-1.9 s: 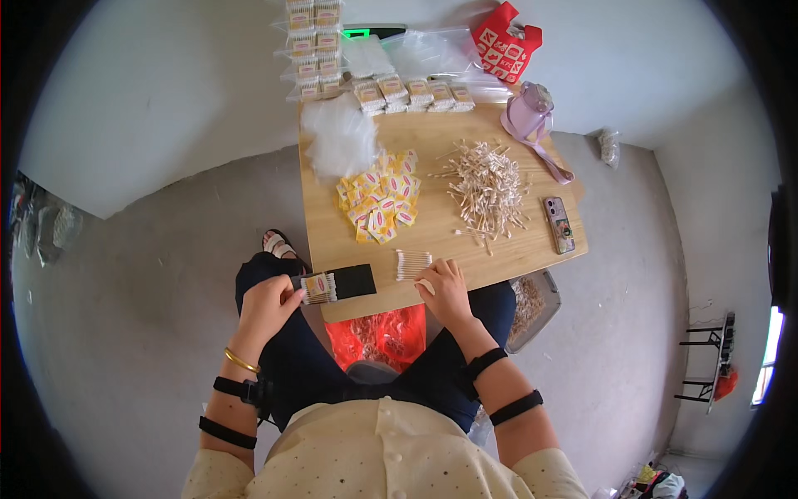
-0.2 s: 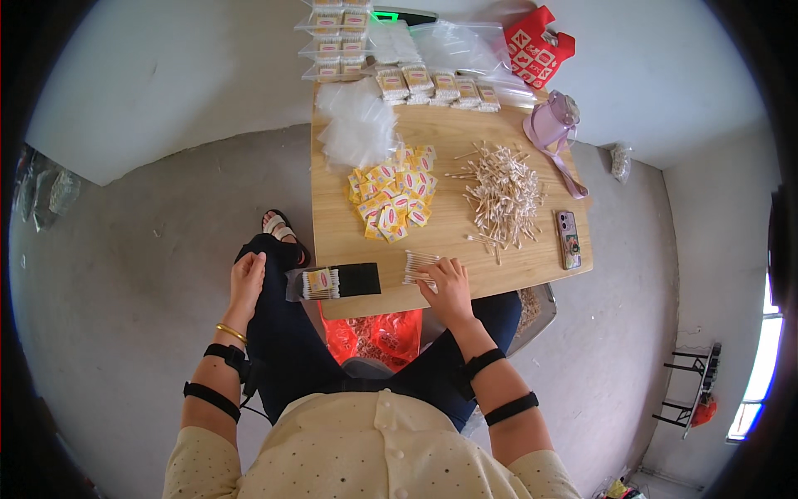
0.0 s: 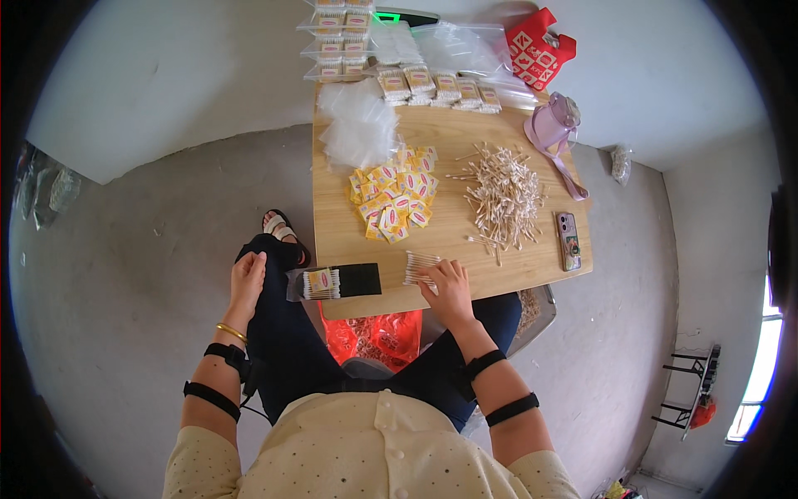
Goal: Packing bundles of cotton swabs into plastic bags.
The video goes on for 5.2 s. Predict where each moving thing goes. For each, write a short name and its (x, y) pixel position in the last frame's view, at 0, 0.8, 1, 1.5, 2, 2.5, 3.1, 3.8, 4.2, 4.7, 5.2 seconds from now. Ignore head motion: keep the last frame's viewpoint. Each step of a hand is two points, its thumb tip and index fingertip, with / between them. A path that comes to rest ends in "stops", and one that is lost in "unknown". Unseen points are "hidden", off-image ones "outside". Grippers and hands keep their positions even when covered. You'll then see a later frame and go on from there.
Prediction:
bundle of cotton swabs: (420, 268) (421, 268) (421, 268) (419, 267) (418, 269) (416, 270) (414, 271) (390, 274) (362, 280) (345, 281) (346, 277)
left hand: (264, 250)/(258, 270) (263, 250)/(259, 270) (263, 250)/(259, 270) (265, 252)/(262, 270) (406, 292)/(399, 251) (415, 290)/(411, 249) (411, 285)/(400, 242) (293, 257)/(292, 264) (299, 255)/(306, 272) stops
right hand: (422, 283)/(422, 273) (426, 276)/(424, 264) (426, 275)/(423, 263) (426, 270)/(425, 248) (409, 293)/(438, 253) (409, 292)/(436, 252) (407, 293)/(437, 254) (384, 295)/(409, 256) (357, 300)/(375, 259) (338, 300)/(351, 259) (351, 302)/(353, 285)

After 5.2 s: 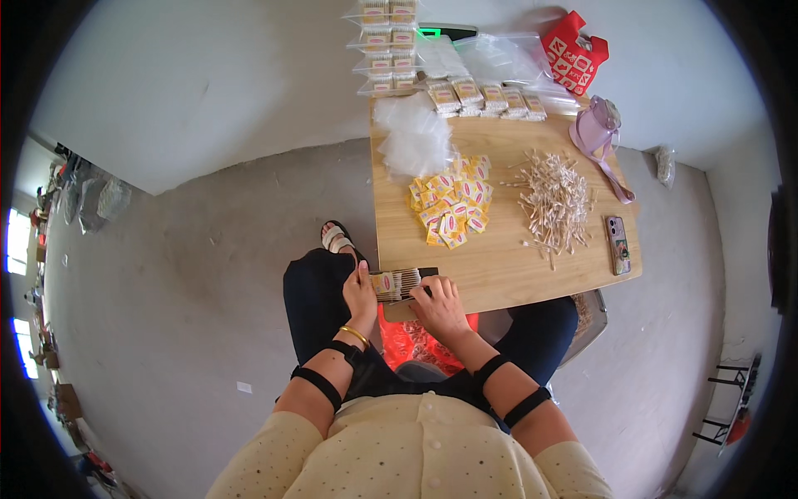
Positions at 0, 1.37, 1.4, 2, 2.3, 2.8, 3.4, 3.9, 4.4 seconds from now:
left hand: (362, 260)/(367, 276) (365, 266)/(368, 278) (365, 266)/(369, 278) (348, 263)/(348, 268) (396, 261)/(390, 251) (474, 296)/(477, 267) (467, 303)/(474, 264) unknown
right hand: (411, 306)/(414, 289) (398, 308)/(418, 263) (394, 311)/(414, 265) (407, 298)/(416, 263) (520, 263)/(527, 251) (512, 252)/(513, 248) (535, 270)/(534, 262) (532, 268)/(530, 259) (495, 261)/(498, 259)

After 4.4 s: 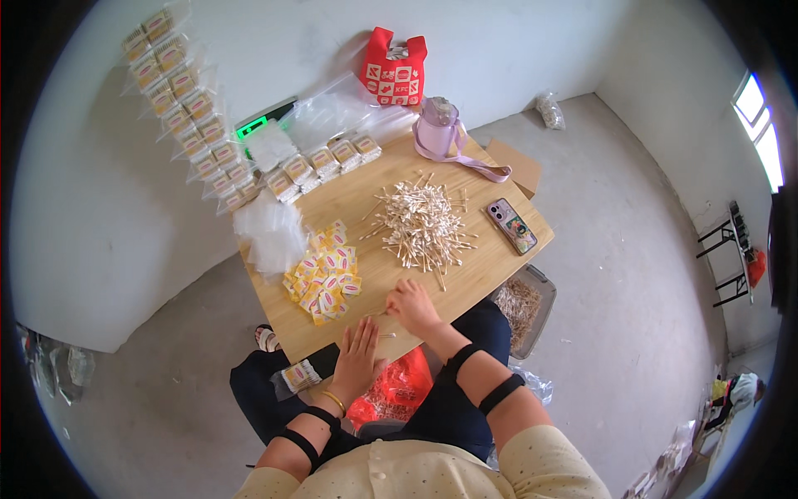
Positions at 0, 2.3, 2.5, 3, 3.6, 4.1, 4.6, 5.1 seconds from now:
right hand: (390, 307)/(392, 304) (399, 308)/(397, 307) (412, 287)/(414, 279) (405, 281)/(402, 276) (424, 281)/(421, 272) (416, 291)/(412, 286) (408, 274)/(422, 269) (416, 302)/(420, 299)

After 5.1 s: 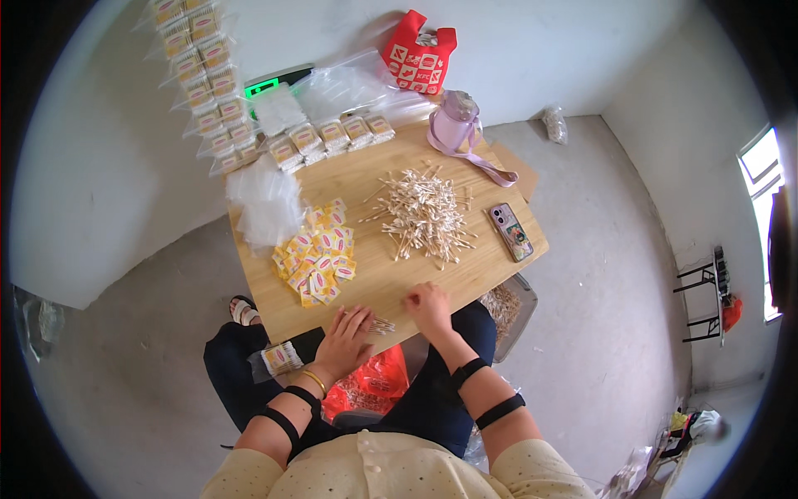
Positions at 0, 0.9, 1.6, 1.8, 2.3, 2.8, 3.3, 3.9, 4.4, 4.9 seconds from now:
bundle of cotton swabs: (380, 326) (379, 321) (367, 317) (362, 317) (362, 316) (367, 316) (371, 317) (361, 316) (352, 317) (361, 317)
right hand: (408, 295)/(412, 292) (396, 308)/(393, 296) (375, 340)/(392, 301) (358, 334)/(375, 297) (361, 336)/(375, 297) unknown

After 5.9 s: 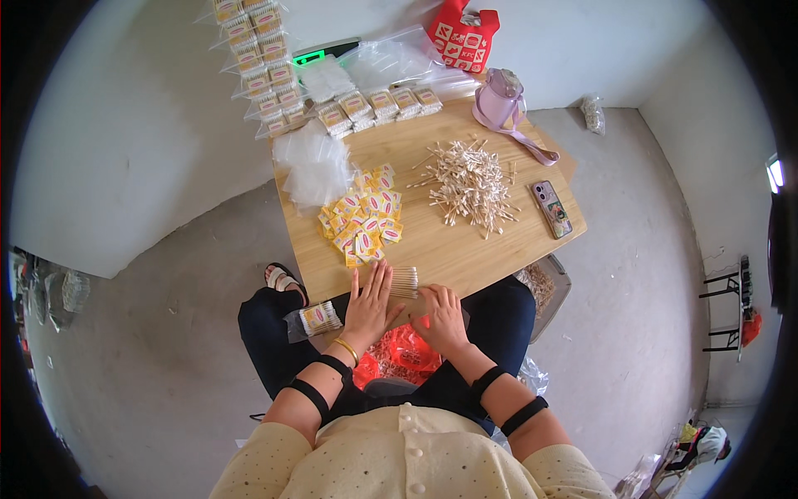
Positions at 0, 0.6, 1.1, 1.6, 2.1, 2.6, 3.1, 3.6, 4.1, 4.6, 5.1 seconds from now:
bundle of cotton swabs: (403, 282) (397, 281) (398, 278) (393, 284) (396, 285) (350, 307) (344, 309) stops
right hand: (416, 317)/(425, 288) (395, 304)/(412, 264) (395, 303)/(409, 261) (391, 307)/(408, 266) (388, 305)/(406, 265) (353, 325)/(355, 285) (340, 332)/(338, 293) (343, 328)/(341, 292) (354, 325)/(354, 320) stops

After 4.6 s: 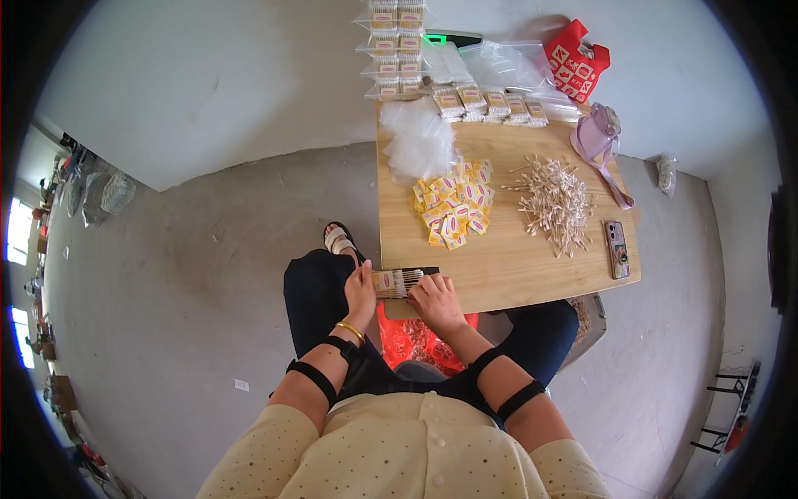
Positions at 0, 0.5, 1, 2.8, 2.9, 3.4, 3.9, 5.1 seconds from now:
left hand: (367, 259)/(370, 275) (368, 259)/(371, 274) (367, 259)/(371, 274) (416, 319)/(409, 282) (417, 322)/(411, 282) (412, 313)/(401, 274) (362, 262)/(368, 285) (374, 266)/(368, 286)
right hand: (412, 299)/(415, 294) (418, 302)/(418, 299) (435, 298)/(437, 294) (427, 309)/(434, 273) (425, 310)/(432, 275) (420, 312)/(432, 275) (405, 300)/(429, 259) (418, 284)/(420, 282)

